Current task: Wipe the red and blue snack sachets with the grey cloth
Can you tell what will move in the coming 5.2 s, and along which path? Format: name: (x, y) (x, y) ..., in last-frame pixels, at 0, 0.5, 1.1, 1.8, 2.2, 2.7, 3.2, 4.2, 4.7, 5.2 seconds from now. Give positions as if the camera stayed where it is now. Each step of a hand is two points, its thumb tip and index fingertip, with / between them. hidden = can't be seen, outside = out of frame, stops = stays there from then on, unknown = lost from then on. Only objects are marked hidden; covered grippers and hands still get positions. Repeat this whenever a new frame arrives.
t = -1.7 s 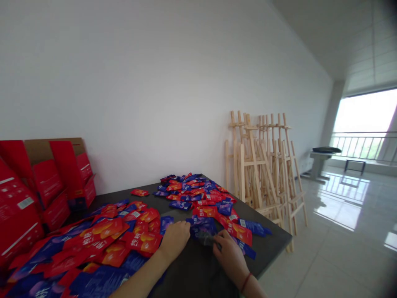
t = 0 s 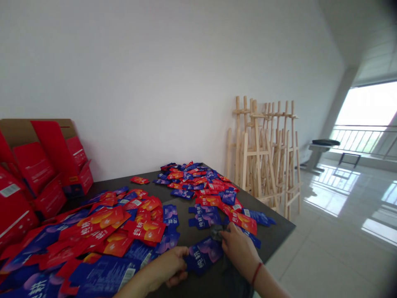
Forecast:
grey cloth: (217, 235) (199, 244) (198, 264) (198, 241) (215, 235) (207, 246) (207, 248) (215, 240) stops
blue sachet: (204, 254) (197, 262) (205, 251) (198, 261) (202, 251) (204, 273) (202, 259) (163, 260) stops
left hand: (191, 271)/(196, 263) (191, 270)/(197, 263) (186, 269)/(193, 265) (187, 268)/(194, 262) (186, 255)/(191, 255) (188, 269)/(188, 272) (186, 276)/(191, 280) (107, 221)/(114, 220) unknown
right hand: (226, 240)/(222, 240) (206, 255)/(200, 254) (212, 284)/(201, 278) (209, 254)/(201, 251) (221, 240)/(218, 243) (218, 255)/(211, 253) (217, 261)/(209, 256) (223, 246)/(217, 246) stops

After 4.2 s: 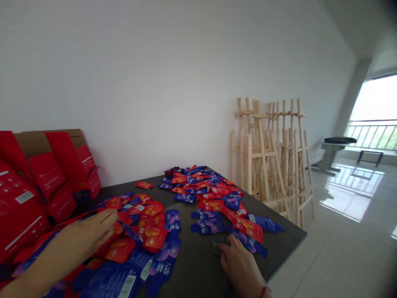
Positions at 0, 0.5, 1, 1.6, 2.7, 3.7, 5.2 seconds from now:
grey cloth: (218, 247) (216, 248) (217, 248) (216, 249) (240, 286) (218, 248) (233, 254)
blue sachet: (208, 227) (208, 227) (208, 227) (208, 229) (210, 269) (209, 271) (211, 268)
blue sachet with barcode: (129, 231) hidden hidden (113, 246) stops
right hand: (226, 254)/(220, 254) (225, 255)/(218, 253) (225, 255)/(219, 255) (226, 256)/(219, 255) (233, 253)/(227, 254) (229, 263)/(217, 254) (246, 271)/(236, 269)

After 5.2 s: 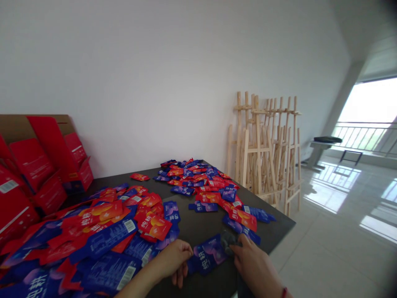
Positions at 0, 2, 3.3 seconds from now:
grey cloth: (228, 243) (234, 273) (243, 272)
blue sachet: (203, 207) (201, 238) (216, 257)
blue sachet: (208, 255) (92, 215) (92, 215)
left hand: (191, 257)/(194, 262) (150, 259)/(155, 244) (204, 250)/(202, 252)
right hand: (240, 257)/(231, 255) (213, 251)/(207, 234) (233, 239)/(232, 245)

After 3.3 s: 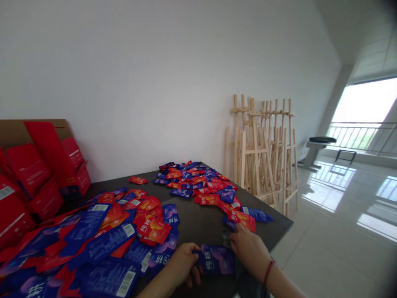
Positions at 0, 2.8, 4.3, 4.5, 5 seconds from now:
grey cloth: (243, 273) (251, 276) (230, 267) (235, 266) (229, 264)
blue sachet: (216, 259) hidden (77, 240) stops
red sachet: (242, 219) (210, 238) (204, 247) (206, 245) (202, 245)
left hand: (204, 253)/(202, 255) (133, 242)/(138, 228) (200, 247)/(195, 249) stops
right hand: (233, 241)/(232, 247) (230, 247)/(225, 242) (219, 233)/(218, 236) (223, 231)/(223, 236) (219, 236)/(214, 236)

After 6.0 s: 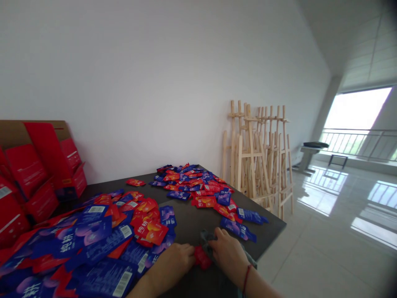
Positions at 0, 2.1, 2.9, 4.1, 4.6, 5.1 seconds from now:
grey cloth: (214, 246) (246, 273) (238, 239) (214, 246) (197, 250) (215, 241)
red sachet: (203, 257) (126, 224) (124, 229) stops
blue sachet: (239, 230) (222, 234) (207, 266) (202, 253) (191, 258) (200, 254)
left hand: (193, 262)/(191, 266) (114, 224)/(107, 235) (198, 256)/(203, 233) (192, 243)/(187, 245) (192, 252)/(188, 262) (189, 253)/(188, 259)
right hand: (215, 248)/(211, 252) (224, 246)/(216, 231) (217, 257)/(209, 255) (223, 243)/(217, 243) (202, 253)/(197, 255) (222, 248)/(212, 244)

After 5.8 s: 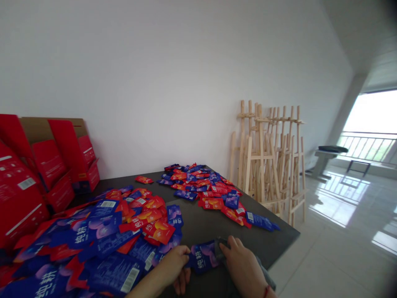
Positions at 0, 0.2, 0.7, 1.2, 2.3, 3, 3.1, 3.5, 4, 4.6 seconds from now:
grey cloth: (222, 248) (220, 241) (216, 240) (200, 251) (251, 271) (259, 260) (263, 264) (254, 278) (244, 263) (234, 246)
blue sachet: (205, 257) (205, 257) (203, 256) (193, 256) (143, 235) (145, 242) stops
red sachet: (235, 216) (235, 216) (235, 216) (235, 216) (223, 221) (212, 229) (211, 229) (219, 237) (217, 237) (210, 241)
left hand: (192, 257)/(193, 259) (192, 257)/(193, 258) (193, 254)/(193, 255) (194, 251)/(194, 255) (127, 244)/(127, 244) (231, 255)/(232, 235) (238, 258)/(239, 240) (200, 250)/(202, 248) (211, 251)/(208, 244) (208, 248)/(203, 256)
right hand: (230, 255)/(220, 249) (227, 244)/(220, 245) (220, 238)/(216, 240) (201, 255)/(196, 255) (233, 239)/(231, 237) (249, 224)/(244, 230) (252, 227)/(247, 232) (237, 236)/(233, 237) (237, 236)/(235, 237) (203, 249)/(199, 244)

